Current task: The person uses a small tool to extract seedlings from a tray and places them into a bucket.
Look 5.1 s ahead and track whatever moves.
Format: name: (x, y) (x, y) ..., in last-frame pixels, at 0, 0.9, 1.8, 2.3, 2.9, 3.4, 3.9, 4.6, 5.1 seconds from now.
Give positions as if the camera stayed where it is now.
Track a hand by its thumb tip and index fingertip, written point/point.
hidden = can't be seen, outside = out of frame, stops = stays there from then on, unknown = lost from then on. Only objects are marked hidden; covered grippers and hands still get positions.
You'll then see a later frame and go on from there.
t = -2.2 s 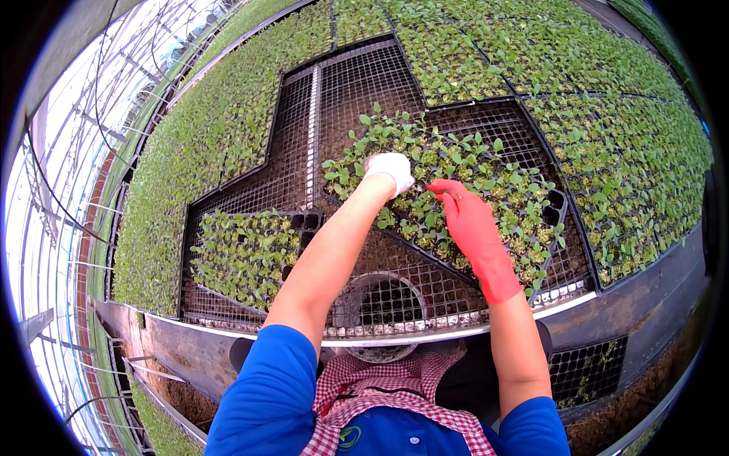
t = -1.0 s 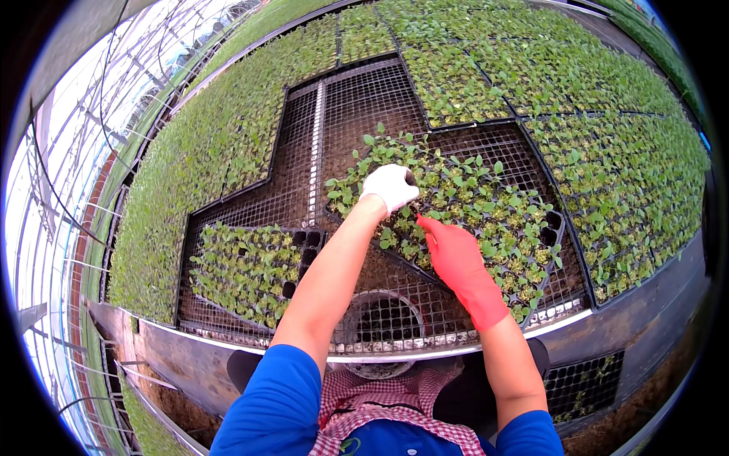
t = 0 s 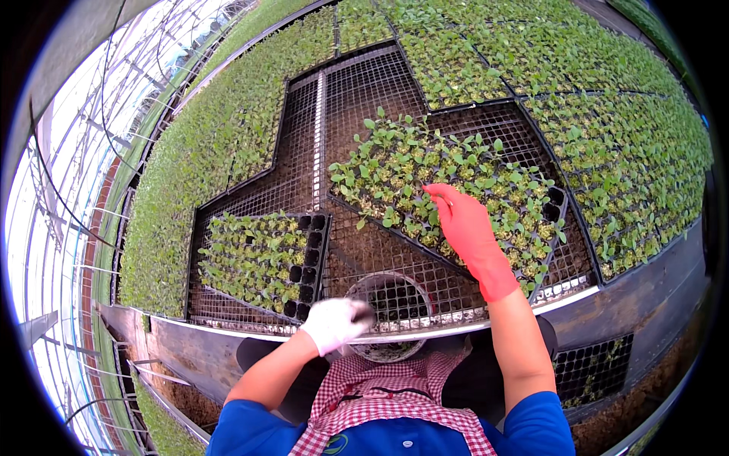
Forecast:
metal spoon with red and white handle: (426, 189) (426, 187) (484, 168) (575, 258) (529, 307) (476, 341) (512, 300) (442, 335) (381, 329)
black tray full of seedlings: (451, 201) (451, 201) (451, 201) (451, 201) (444, 199) (418, 206) (427, 202) (419, 197) (419, 197)
left hand: (371, 322)/(370, 311) (404, 185)/(404, 162) (385, 264)/(384, 253) (384, 325)/(386, 316) (390, 324)/(391, 317) (389, 321)/(391, 313) (421, 290)/(425, 290) (348, 291)/(348, 273) (324, 304)/(330, 286)
right hand: (438, 200)/(433, 191) (438, 197)/(434, 187) (507, 167)/(497, 161) (594, 225)/(575, 239) (526, 272)/(526, 292) (463, 306)/(454, 315) (553, 276)/(528, 293) (461, 339)/(450, 332) (386, 339)/(380, 331)

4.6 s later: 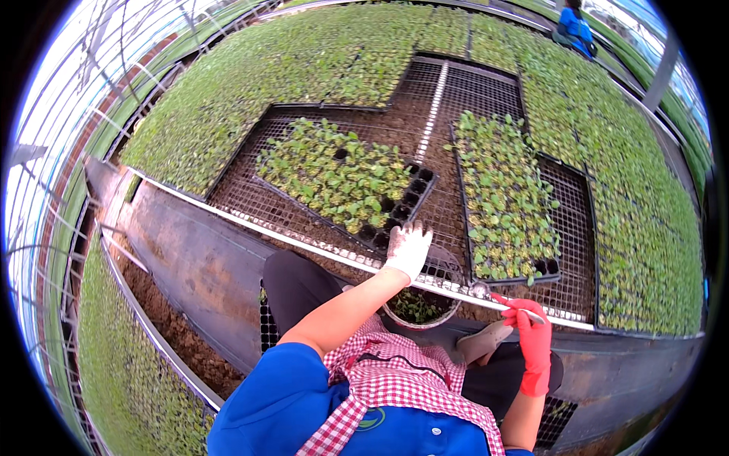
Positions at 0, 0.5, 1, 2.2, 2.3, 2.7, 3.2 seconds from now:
metal spoon with red and white handle: (506, 303) (461, 281) (533, 286) (528, 164) (520, 166) (510, 169) (523, 172)
left hand: (421, 244)/(426, 229) (394, 244)/(404, 233) (391, 266)/(398, 249) (302, 231)/(295, 222) (299, 234)/(293, 225) stops
right hand: (518, 311)/(513, 303) (462, 291)/(459, 282) (536, 292)/(534, 285) (523, 164)/(519, 166) (516, 164)/(513, 167) (508, 167)/(505, 173) (531, 162)/(522, 168)

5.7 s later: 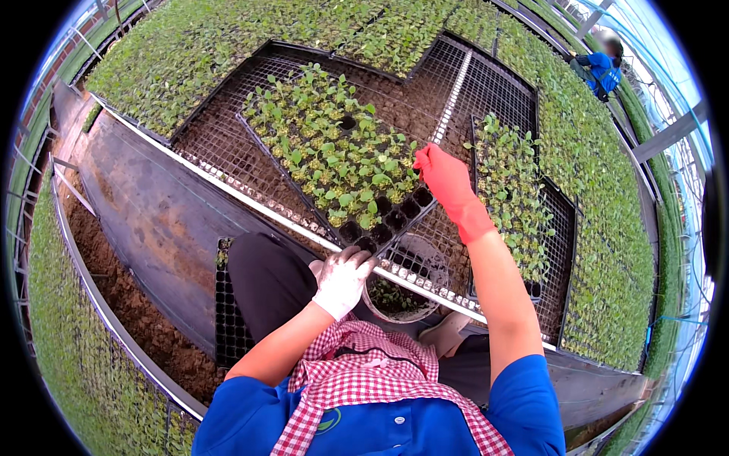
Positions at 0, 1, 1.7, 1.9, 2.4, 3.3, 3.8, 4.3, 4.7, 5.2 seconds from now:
metal spoon with red and white handle: (421, 161) (443, 191) (562, 301) (553, 297) (545, 284) (544, 275) (417, 186) (422, 186) stops
black tray full of seedlings: (509, 199) (509, 199) (509, 199) (509, 199) (510, 221) (509, 211) stops
black seedling tray with empty rows: (336, 152) (342, 156) (351, 166) (351, 166) (351, 166) (351, 166) (332, 152) (328, 153) (334, 152) (335, 152)
seedling with soil plug: (407, 180) (417, 180) (539, 288) (532, 288) (539, 284) hidden hidden hidden hidden hidden
left hand: (364, 272)/(373, 259) (364, 272)/(369, 257) (482, 343)/(492, 332) (501, 340)/(512, 325) (503, 321)/(511, 296) (483, 324)/(487, 307) (391, 266)/(392, 244) stops
right hand: (417, 154)/(420, 159) (459, 186)/(444, 186) (575, 299)/(564, 296) (564, 292)/(553, 291) (553, 280)/(547, 282) (551, 277)/(546, 273) (420, 170)/(416, 177) (395, 169)/(400, 174) (434, 173)/(422, 182) (442, 177)/(426, 182)

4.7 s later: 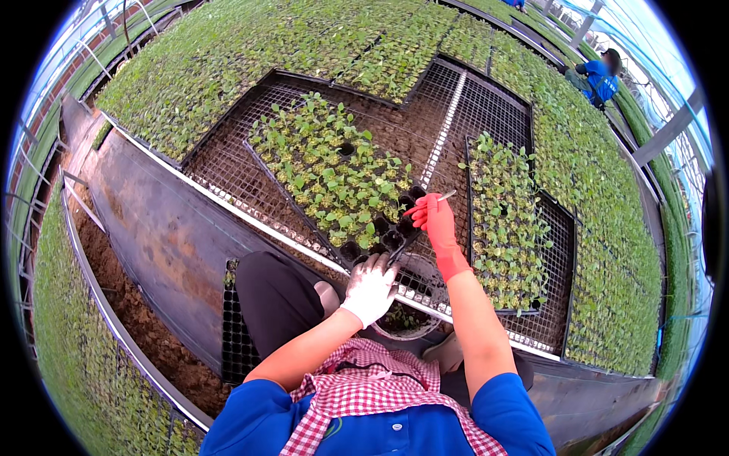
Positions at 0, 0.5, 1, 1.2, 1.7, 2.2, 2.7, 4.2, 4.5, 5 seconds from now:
metal spoon with red and white handle: (423, 206) (423, 207) (558, 267) (581, 307) (557, 307) (559, 300) (560, 310) (515, 329) (538, 330) (505, 306)
black tray full of seedlings: (507, 223) (507, 223) (507, 223) (507, 223) (502, 234) (499, 235) (494, 234) (504, 232) (510, 232) (518, 225)
seedling with soil plug: (387, 209) (389, 205) (528, 249) (562, 288) (537, 299) (527, 296) (523, 297) hidden hidden hidden
left hand: (394, 288)/(395, 265) (393, 289)/(393, 264) (464, 340)/(476, 323) (504, 355)/(515, 338) (520, 331)/(523, 304) (520, 327)/(523, 302) (520, 329)/(523, 303) (482, 288)/(482, 286) (435, 253)/(437, 253) (466, 305)/(468, 292)
right hand: (431, 194)/(419, 203) (437, 197)/(423, 202) (575, 265)/(559, 262) (592, 305)/(580, 301) (569, 301)/(558, 301) (567, 295)/(559, 295) (568, 309)/(561, 305) (523, 312)/(522, 313) (547, 313)/(542, 310) (528, 300)/(507, 286)

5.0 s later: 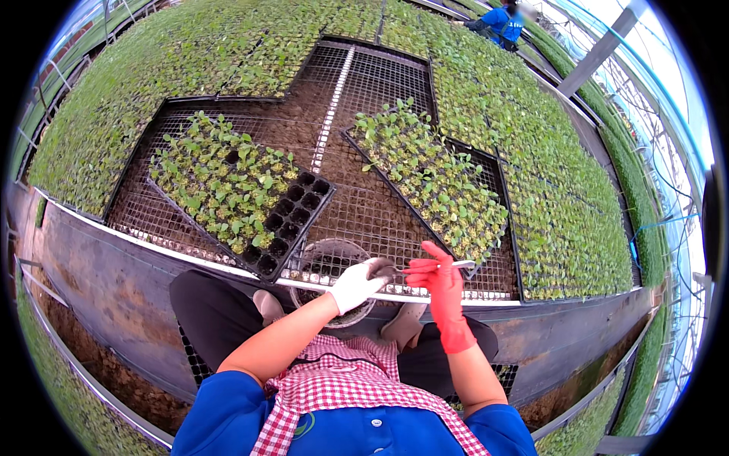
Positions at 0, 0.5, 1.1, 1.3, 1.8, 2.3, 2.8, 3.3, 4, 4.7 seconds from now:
metal spoon with red and white handle: (426, 268) (398, 218) (286, 211) (283, 209) (293, 212) (302, 215) (442, 169) (447, 169) (448, 168) (440, 235)
seedling with soil plug: hidden hidden hidden hidden hidden (269, 234) (403, 163) (429, 171) hidden hidden
left hand: (388, 277)/(389, 263) (329, 272)/(331, 260) (284, 291)/(282, 273) (282, 291)/(279, 274) (280, 290)/(278, 271) (281, 292)/(276, 274) (314, 291)/(317, 270) (352, 277)/(356, 259) (411, 178)/(411, 171) (347, 235)/(347, 230)
right hand: (449, 256)/(424, 247) (398, 214)/(387, 213) (284, 194)/(285, 207) (276, 203)/(278, 214) (256, 220)/(264, 221) (296, 209)/(286, 222) (446, 158)/(430, 161) (452, 162)/(443, 166) (448, 163)/(440, 167) (452, 229)/(438, 230)

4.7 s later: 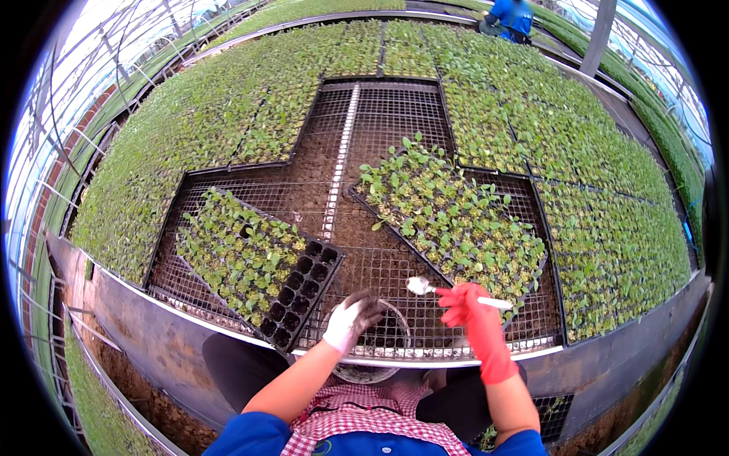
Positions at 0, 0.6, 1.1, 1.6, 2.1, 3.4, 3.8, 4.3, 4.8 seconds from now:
metal spoon with red and white handle: (458, 294) (446, 291) (456, 293) (475, 298) (474, 293) (419, 267) (401, 246) (394, 239) (391, 238)
left hand: (364, 299)/(368, 291) (371, 271)/(374, 264) (378, 213)/(384, 213) (383, 242)/(386, 240) (326, 262)/(343, 260) (390, 219)/(389, 208) (391, 214)/(397, 206) (384, 224)/(387, 216) (386, 223)/(384, 217)
right hand: (471, 286)/(456, 288) (465, 291)/(452, 283) (470, 293)/(455, 287) (492, 297)/(475, 294) (488, 290)/(472, 288) (416, 276)/(412, 262) (402, 260)/(402, 240) (394, 257)/(396, 239) (388, 258)/(391, 241)

